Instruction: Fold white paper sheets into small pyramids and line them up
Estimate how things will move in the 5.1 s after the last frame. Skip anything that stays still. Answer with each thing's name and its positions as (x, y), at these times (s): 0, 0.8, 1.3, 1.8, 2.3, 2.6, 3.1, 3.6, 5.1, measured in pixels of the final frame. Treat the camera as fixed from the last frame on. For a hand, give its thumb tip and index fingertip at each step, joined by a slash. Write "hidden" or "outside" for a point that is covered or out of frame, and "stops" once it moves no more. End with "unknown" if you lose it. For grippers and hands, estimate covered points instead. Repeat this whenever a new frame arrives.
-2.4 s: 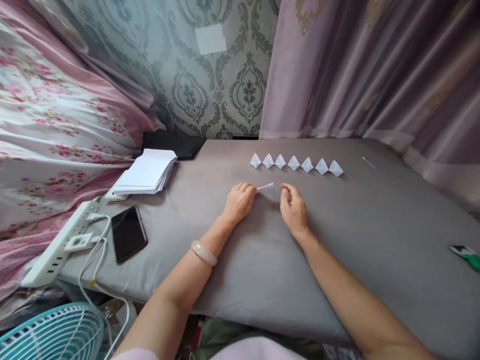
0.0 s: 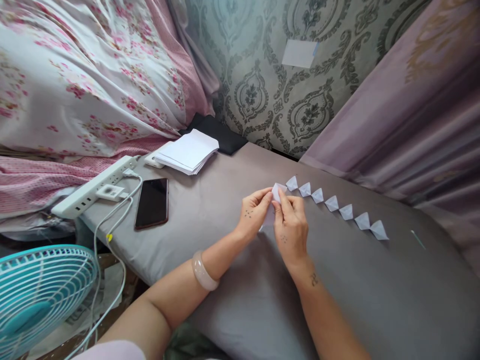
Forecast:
white folded paper sheet: (275, 200) (278, 214) (277, 215) (277, 218) (272, 221) (271, 215) (274, 218) (268, 220) (276, 220)
left hand: (274, 194)/(278, 189) (282, 200)/(285, 196) (281, 200)/(285, 195) (284, 200)/(286, 197) (283, 200)/(285, 199) (276, 193)/(276, 195) (280, 196)/(278, 197) (278, 194)/(274, 197) (279, 196)/(277, 193)
right hand: (277, 204)/(277, 187) (289, 200)/(282, 199) (288, 200)/(283, 194) (287, 200)/(282, 198) (286, 203)/(280, 202) (278, 201)/(289, 195) (279, 200)/(280, 193) (276, 201)/(274, 192) (291, 198)/(280, 192)

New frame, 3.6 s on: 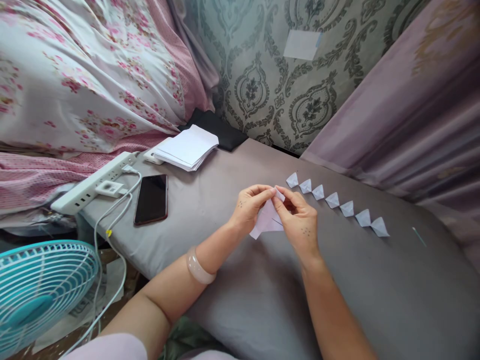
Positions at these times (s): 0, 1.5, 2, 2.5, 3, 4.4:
white folded paper sheet: (267, 216) (276, 216) (274, 217) (274, 226) (275, 227) (290, 224)
left hand: (278, 190)/(273, 193) (279, 192)/(276, 189) (282, 193)/(277, 191) (282, 196)/(274, 200) (275, 191)/(274, 202) (279, 211)/(290, 206)
right hand: (276, 198)/(274, 188) (291, 194)/(280, 189) (281, 197)/(277, 195) (276, 201)/(272, 202) (275, 204)/(273, 206) (285, 205)/(284, 207)

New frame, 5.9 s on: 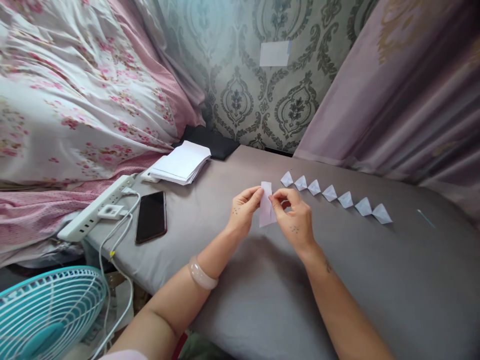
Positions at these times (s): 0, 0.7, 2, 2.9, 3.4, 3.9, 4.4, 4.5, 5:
white folded paper sheet: (266, 206) (261, 209) (265, 216) (270, 216) (273, 214) (264, 217) (260, 217) (259, 214) (261, 218)
left hand: (264, 191)/(267, 190) (262, 190)/(266, 190) (273, 199)/(274, 191) (274, 201)/(277, 192) (276, 202)/(279, 196) (268, 194)/(270, 196) (261, 188)/(262, 192) (259, 187)/(260, 191) (263, 189)/(264, 192)
right hand: (274, 197)/(274, 198) (270, 200)/(263, 187) (275, 197)/(270, 188) (278, 193)/(274, 194) (278, 194)/(275, 196) (271, 198)/(267, 197) (265, 200)/(263, 204) (264, 201)/(262, 205) (264, 199)/(267, 195)

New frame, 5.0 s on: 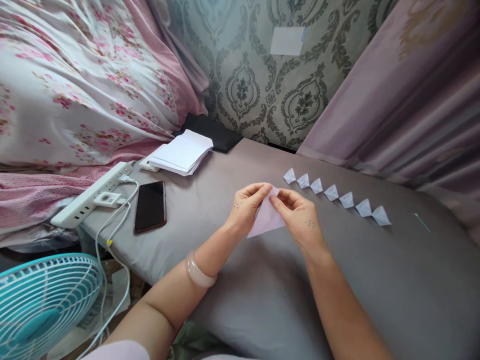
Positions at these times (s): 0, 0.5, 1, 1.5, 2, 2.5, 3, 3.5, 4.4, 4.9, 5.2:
white folded paper sheet: (266, 215) (270, 212) (265, 215) (261, 215) (261, 217) (258, 218) (261, 215) (271, 214) (272, 223) (270, 226) (267, 229)
left hand: (271, 186)/(271, 189) (274, 189)/(272, 190) (272, 187)/(269, 190) (271, 186)/(268, 188) (271, 188)/(271, 188) (270, 187)/(269, 193) (273, 188)/(272, 188) (273, 190)/(273, 188) (276, 194)/(274, 195) (274, 197)/(270, 201) (275, 203)/(270, 205)
right hand: (271, 196)/(273, 192) (274, 195)/(275, 184) (273, 197)/(270, 184) (273, 197)/(268, 183) (275, 199)/(269, 183) (274, 206)/(264, 190) (277, 207)/(267, 187) (283, 194)/(276, 190) (276, 198)/(272, 198) (271, 201)/(271, 204) (268, 204)/(267, 207)

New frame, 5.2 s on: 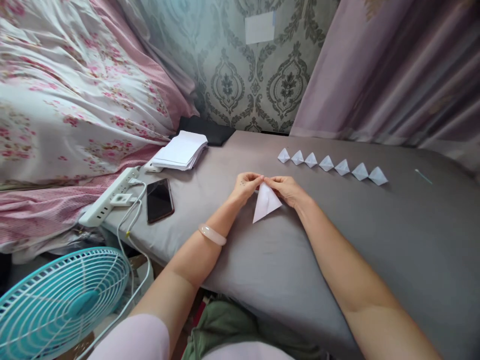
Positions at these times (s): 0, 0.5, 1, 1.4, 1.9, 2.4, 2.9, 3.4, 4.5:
white folded paper sheet: (265, 202) (268, 203) (277, 195) (276, 198) (275, 195) (282, 186) (282, 185) (265, 168) (267, 176)
left hand: (268, 176)/(265, 180) (274, 179)/(269, 181) (281, 175)/(277, 175) (280, 174)/(275, 176) (274, 172)/(274, 173) (281, 179)/(281, 177) (283, 189)/(284, 180) (264, 178)/(270, 176) (263, 175)/(272, 167)
right hand: (262, 179)/(263, 183) (267, 183)/(269, 182) (275, 177)/(277, 178) (275, 180)/(276, 179) (276, 179)/(276, 176) (287, 172)/(287, 170) (285, 171)/(285, 169) (266, 176)/(275, 159) (279, 181)/(268, 164)

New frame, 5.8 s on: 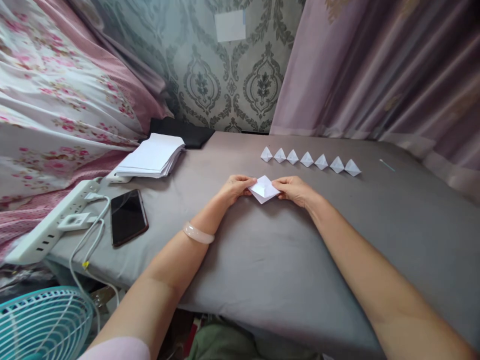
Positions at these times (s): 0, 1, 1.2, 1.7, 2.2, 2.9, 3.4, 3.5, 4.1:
left hand: (259, 181)/(257, 184) (257, 189)/(258, 187) (255, 189)/(258, 187) (255, 186)/(257, 189) (259, 192)/(262, 197) (262, 196)/(262, 200) (262, 199)/(262, 199) (262, 200)/(262, 198) (259, 202)/(263, 198)
right hand: (268, 185)/(268, 186) (272, 195)/(269, 198) (267, 198)/(268, 199) (265, 202)/(268, 198) (268, 202)/(267, 195) (267, 200)/(268, 196) (264, 202)/(268, 197) (263, 203)/(268, 196) (261, 209)/(268, 196)

